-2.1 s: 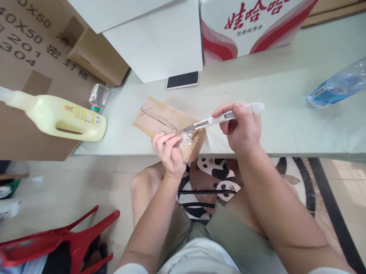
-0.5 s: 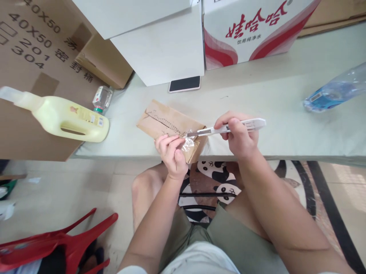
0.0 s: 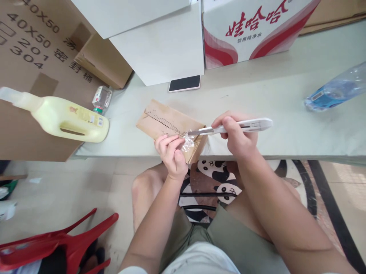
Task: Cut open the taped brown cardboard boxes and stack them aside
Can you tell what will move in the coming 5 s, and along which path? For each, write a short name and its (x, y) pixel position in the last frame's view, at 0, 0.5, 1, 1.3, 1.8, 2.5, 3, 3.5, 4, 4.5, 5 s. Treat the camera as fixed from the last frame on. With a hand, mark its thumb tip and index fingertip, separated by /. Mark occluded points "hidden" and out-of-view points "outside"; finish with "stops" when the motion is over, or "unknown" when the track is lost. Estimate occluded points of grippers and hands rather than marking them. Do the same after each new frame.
small brown cardboard box with clear tape and zigzag tear strip: (171, 130) (171, 129) (171, 130) (171, 129) (171, 130) (171, 130) (172, 130) (173, 130) (173, 129) (170, 133) (165, 136)
white utility knife: (230, 128) (228, 131) (228, 132) (234, 125) (226, 130) (224, 134) (234, 132) (248, 113) (231, 111) (231, 108) (231, 108)
left hand: (176, 151)/(185, 142) (176, 151)/(185, 141) (176, 151)/(185, 141) (176, 151)/(185, 141) (176, 151)/(185, 142) (177, 151)/(185, 142) (176, 151)/(185, 142) (176, 150)/(186, 142) (176, 150)/(185, 141) (166, 153)/(173, 144) (136, 147)/(138, 136)
right hand: (222, 116)/(211, 132) (221, 119)/(207, 137) (219, 121)/(207, 139) (234, 113)/(214, 126) (219, 118)/(207, 135) (215, 126)/(206, 142) (220, 124)/(213, 141) (258, 97)/(231, 107) (211, 129)/(221, 115) (203, 122)/(197, 129) (189, 131)/(188, 133)

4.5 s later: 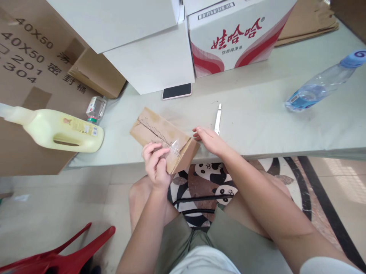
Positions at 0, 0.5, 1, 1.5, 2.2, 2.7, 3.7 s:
small brown cardboard box with clear tape and zigzag tear strip: (164, 139) (160, 142) (171, 136) (178, 126) stops
left hand: (161, 159)/(167, 150) (131, 155)/(134, 144) (142, 151)/(147, 143) (155, 152)/(156, 148) (141, 155)/(142, 145) (149, 150)/(148, 141) (146, 150)/(153, 148)
right hand: (195, 127)/(191, 134) (182, 137)/(182, 139) (194, 127)/(191, 124) (202, 122)/(198, 118) (201, 122)/(199, 118) (199, 123)/(199, 119) (201, 121)/(200, 117)

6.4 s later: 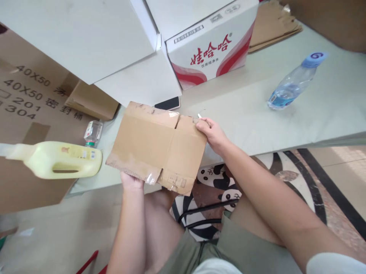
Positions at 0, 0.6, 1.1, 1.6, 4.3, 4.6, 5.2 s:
small brown cardboard box with clear tape and zigzag tear strip: (157, 148) (167, 122) (192, 99) (238, 54) stops
plain brown cardboard box with notched flaps: hidden hidden hidden hidden (132, 144) (137, 157) (134, 149)
left hand: (121, 152)/(130, 143) (137, 133)/(141, 130) (142, 133)/(155, 135) (139, 138)/(149, 140) (96, 157)/(107, 140) (96, 161)/(110, 149) (93, 164)/(100, 153)
right hand: (195, 121)/(198, 122) (192, 130)/(196, 131) unknown

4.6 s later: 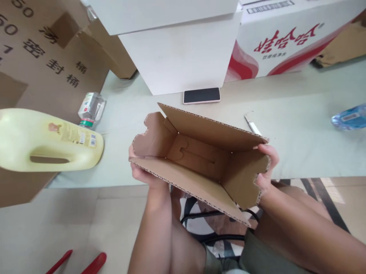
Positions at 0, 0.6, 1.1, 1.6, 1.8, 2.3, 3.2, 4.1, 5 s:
plain brown cardboard box with notched flaps: (199, 162) (203, 150) (202, 149) (206, 157) (205, 160) (205, 151) (208, 146) (208, 147) (206, 152)
left hand: (127, 158)/(145, 141) (137, 165)/(141, 147) (143, 168)/(142, 164) (140, 171)/(136, 178) (135, 173)/(133, 168) (147, 163)/(150, 163) (153, 160)/(161, 149) (161, 140)/(164, 144) (168, 136)/(170, 131)
right hand: (253, 175)/(249, 147) (256, 160)/(254, 133) (253, 152)/(248, 126) (263, 153)/(248, 130) (262, 154)/(248, 123) (238, 149)/(241, 126) (235, 143)/(241, 122) (235, 144)/(239, 125) (251, 143)/(237, 150)

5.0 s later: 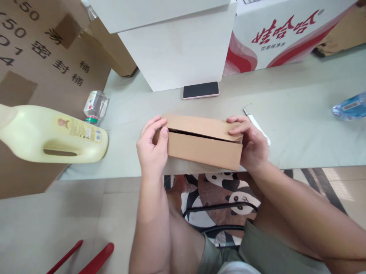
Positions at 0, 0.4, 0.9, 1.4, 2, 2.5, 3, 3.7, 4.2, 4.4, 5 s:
white utility knife: (257, 127) (257, 127) (257, 127) (257, 127) (257, 127) (257, 127) (249, 119) (251, 124) (255, 135) (243, 132) (240, 137)
plain brown cardboard box with notched flaps: (201, 142) (200, 140) (177, 119) (194, 124) (214, 127) (204, 147) (205, 148) (213, 144) (217, 146) (218, 150) (219, 151)
left hand: (165, 127)/(167, 123) (165, 125)/(163, 126) (155, 132)/(154, 135) (156, 125)/(179, 134) (187, 132)/(199, 138) (179, 135)/(179, 119) (173, 136)/(180, 124) (186, 134)/(187, 124) (193, 138)/(194, 127) (196, 142)/(196, 129) (197, 141)/(198, 128)
right hand: (243, 130)/(231, 138) (244, 130)/(232, 119) (215, 149)/(211, 119) (222, 147)/(224, 109) (233, 125)/(226, 102) (210, 148)/(196, 126) (242, 126)/(244, 114) unknown

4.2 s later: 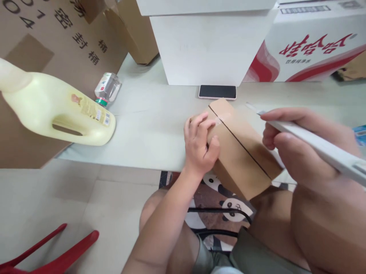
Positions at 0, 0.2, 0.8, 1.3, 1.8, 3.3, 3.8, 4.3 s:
white utility knife: (312, 141) (292, 136) (277, 142) (291, 143) outside (275, 122) stops
plain brown cardboard box with notched flaps: (240, 148) (241, 152) (241, 153) (241, 153) (272, 143) (234, 96) (213, 114) (221, 115)
left hand: (217, 136)/(217, 125) (219, 140)/(218, 128) (220, 140)/(220, 128) (222, 141)/(222, 128) (213, 128)/(206, 106) (193, 120)/(202, 119) (179, 122)/(178, 125) (184, 126)/(182, 126)
right hand: (261, 138)/(254, 123) (249, 131)/(241, 122) (240, 132)/(231, 122) (246, 132)/(235, 132) outside (266, 155)/(264, 132) (232, 154)/(228, 140) (235, 144)/(243, 133)

